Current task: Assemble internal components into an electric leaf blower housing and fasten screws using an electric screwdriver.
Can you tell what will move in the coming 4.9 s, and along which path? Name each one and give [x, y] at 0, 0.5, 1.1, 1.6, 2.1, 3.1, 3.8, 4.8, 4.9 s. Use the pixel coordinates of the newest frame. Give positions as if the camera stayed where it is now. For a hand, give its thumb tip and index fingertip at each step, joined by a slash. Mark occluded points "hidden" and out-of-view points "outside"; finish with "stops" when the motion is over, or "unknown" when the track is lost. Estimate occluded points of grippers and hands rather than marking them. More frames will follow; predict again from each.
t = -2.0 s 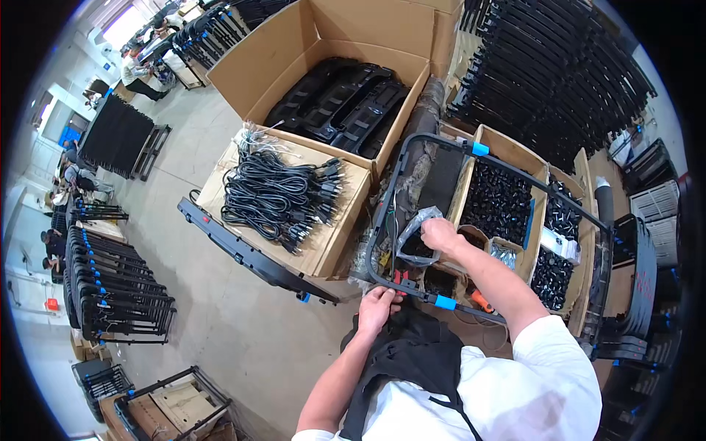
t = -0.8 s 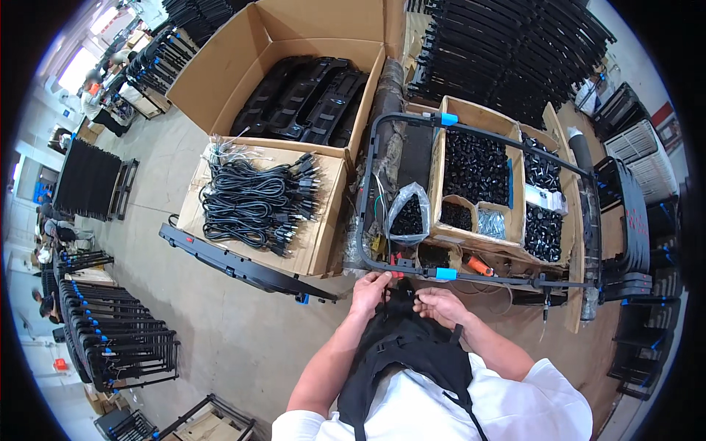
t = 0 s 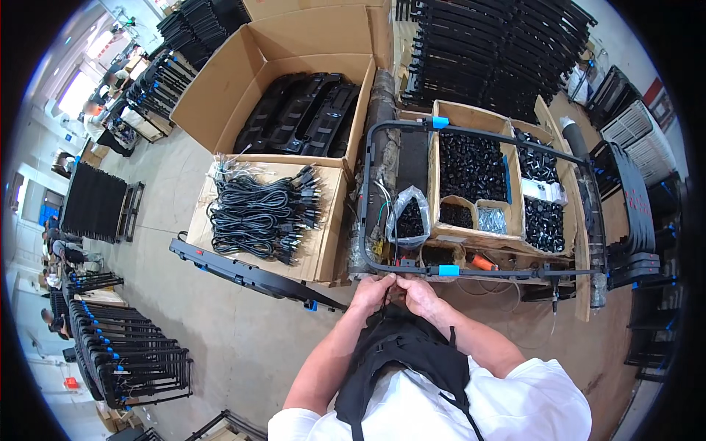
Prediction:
red-handled pliers: [394, 263] [394, 263] [394, 263] [394, 263] [394, 263] [394, 263] [403, 290] [393, 305] [393, 305]
left hand: [391, 275]/[393, 284] [388, 281]/[391, 291] [385, 283]/[387, 283] [384, 288]/[391, 288] [384, 290]/[390, 290] [381, 290]/[382, 296] [385, 290]/[391, 295] [383, 284]/[384, 291] [380, 284]/[379, 292]
right hand: [396, 278]/[390, 276] [399, 287]/[394, 279] [388, 283]/[382, 275] [393, 281]/[387, 277] [388, 285]/[384, 281] [408, 307]/[408, 291] [397, 301]/[401, 303] [396, 325]/[404, 295] [396, 325]/[403, 294]

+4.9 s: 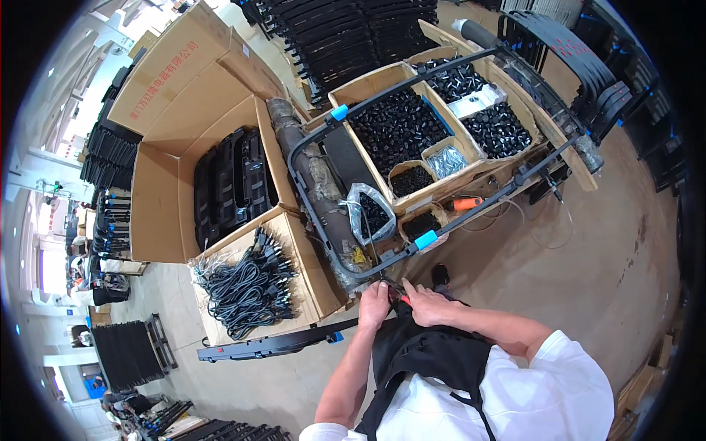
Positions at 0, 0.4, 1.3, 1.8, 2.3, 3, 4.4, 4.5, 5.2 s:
black vented plastic housing cover: [252, 174] [252, 174] [252, 174] [252, 174] [252, 174] [252, 174] [251, 175] [257, 173] [200, 177]
red-handled pliers: [402, 295] [401, 297] [393, 299] [400, 289] [396, 291] [404, 294] [393, 256] stops
black power cord: [384, 280] [378, 274] [382, 246] [371, 242] [369, 241] [367, 240] [352, 223] stops
left hand: [382, 283]/[387, 289] [378, 282]/[385, 282] [380, 246]/[377, 241] [377, 241]/[369, 247] [373, 239]/[367, 246] [368, 239]/[363, 247] [245, 215]/[237, 219] [251, 212]/[241, 214] [172, 191]/[167, 192]
right hand: [417, 311]/[408, 279] [413, 314]/[404, 277] [397, 313]/[392, 284] [399, 303]/[397, 281] [392, 307]/[391, 282] [418, 312]/[414, 290] [465, 272]/[464, 269] [476, 271]/[476, 268] [417, 221]/[411, 207]

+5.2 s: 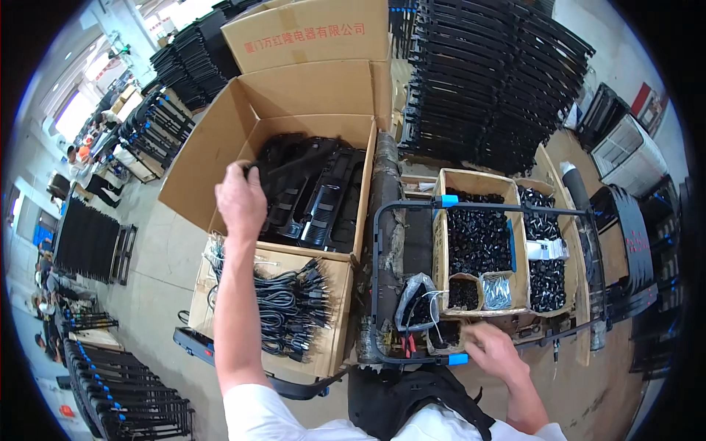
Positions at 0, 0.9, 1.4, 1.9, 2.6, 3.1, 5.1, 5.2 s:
black vented plastic housing cover: [291, 176] [394, 275] [392, 284] [389, 279] stops
orange power screwdriver: [491, 331] [491, 331] [491, 331] [491, 331] [491, 331] [491, 331] [482, 358] [480, 355]
handful of small black screws: hidden hidden hidden hidden hidden [436, 332] [419, 350] [418, 347]
left hand: [253, 171]/[246, 166] [352, 318]/[340, 304] [374, 340]/[363, 326] [431, 376]/[433, 374] [438, 343]/[434, 329] [441, 336]/[435, 331] [407, 336]/[417, 336] [406, 333]/[415, 333]
right hand: [468, 348]/[468, 333] [409, 291]/[406, 293] [403, 297]/[402, 294] [492, 320]/[484, 323] [483, 364]/[480, 370] [476, 332]/[468, 335] [465, 362]/[467, 334] [462, 359]/[463, 331]

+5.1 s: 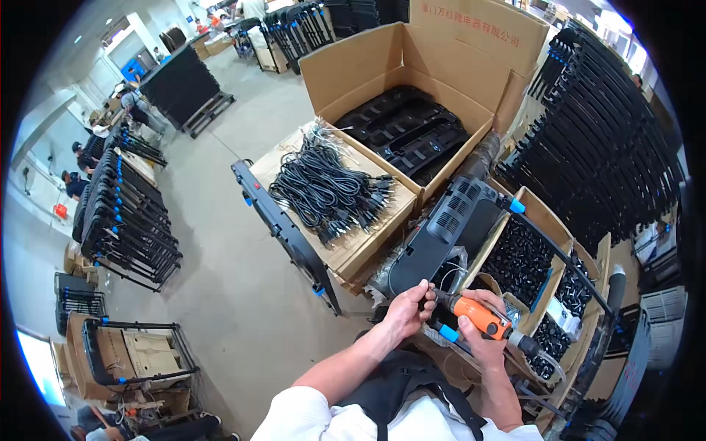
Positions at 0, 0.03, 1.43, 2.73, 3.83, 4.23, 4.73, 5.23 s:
orange power screwdriver: [482, 318] [482, 314] [458, 209] [442, 199] [444, 197] [444, 198] [444, 200] [450, 201]
handful of small black screws: [424, 302] [425, 300] [438, 270] hidden hidden hidden hidden hidden
left hand: [423, 282]/[430, 289] [423, 280]/[430, 286] [437, 256]/[447, 260] [444, 259]/[451, 262] [424, 245]/[424, 231] stops
right hand: [461, 322]/[478, 295] [460, 317]/[477, 291] [444, 222]/[454, 202] [435, 217]/[437, 196] [437, 215]/[438, 195] [437, 216]/[438, 196] [438, 218]/[438, 198] [442, 218]/[444, 198]

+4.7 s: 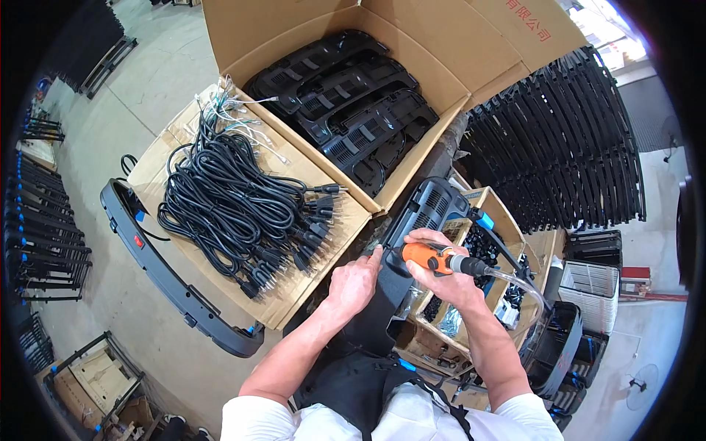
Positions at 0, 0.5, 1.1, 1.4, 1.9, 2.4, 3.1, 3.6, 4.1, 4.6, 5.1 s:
black vented plastic housing cover: [404, 251] [403, 253] [395, 258] [397, 256] [403, 257] [408, 253] [399, 261] [391, 267] stops
orange power screwdriver: [430, 258] [435, 253] [435, 248] [436, 249] [445, 259] [445, 256] [435, 261] [430, 251] [451, 378] [435, 405] [429, 401]
left hand: [378, 270]/[377, 250] [377, 269]/[376, 251] [367, 314]/[356, 295] [372, 305]/[359, 296] [379, 311]/[373, 308] [376, 308]/[370, 304] [361, 336]/[351, 319] [371, 337]/[380, 343] [378, 358]/[384, 354] [374, 362]/[381, 366] [371, 362]/[381, 366]
right hand: [411, 267]/[414, 237] [415, 264]/[419, 233] [416, 259]/[417, 231] [416, 263]/[417, 231] [424, 270]/[428, 238] [425, 266]/[430, 234] [415, 269]/[415, 244] [409, 268]/[416, 237] [433, 384]/[445, 359] [418, 408]/[429, 390] [411, 403]/[425, 384]

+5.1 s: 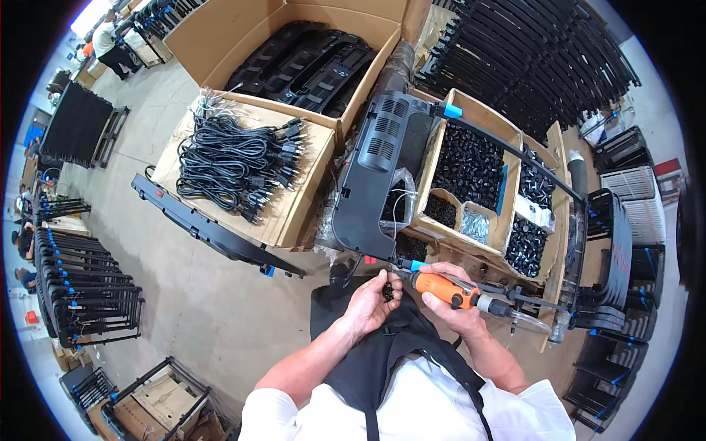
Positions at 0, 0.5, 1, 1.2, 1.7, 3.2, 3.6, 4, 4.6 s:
orange power screwdriver: [447, 291] [445, 280] [427, 276] [417, 277] [416, 273] [406, 282] [390, 269] [384, 268] [395, 256]
handful of small black screws: [388, 292] hidden hidden hidden [358, 284] [366, 279] [364, 287] [357, 279] [347, 266]
left hand: [383, 271]/[395, 275] [344, 241]/[327, 223] [350, 244]/[330, 225] [323, 240]/[331, 244] [355, 263]/[366, 265] [363, 255]/[375, 261] [361, 265]/[375, 269] [359, 269]/[366, 269] [348, 241]/[358, 249]
right hand: [427, 298]/[434, 269] [423, 286]/[430, 258] [408, 285]/[409, 259] [401, 285]/[401, 263] [401, 284]/[399, 260] [389, 289]/[389, 258] [375, 276]/[374, 249] [369, 276]/[366, 254] [373, 264]/[377, 229]

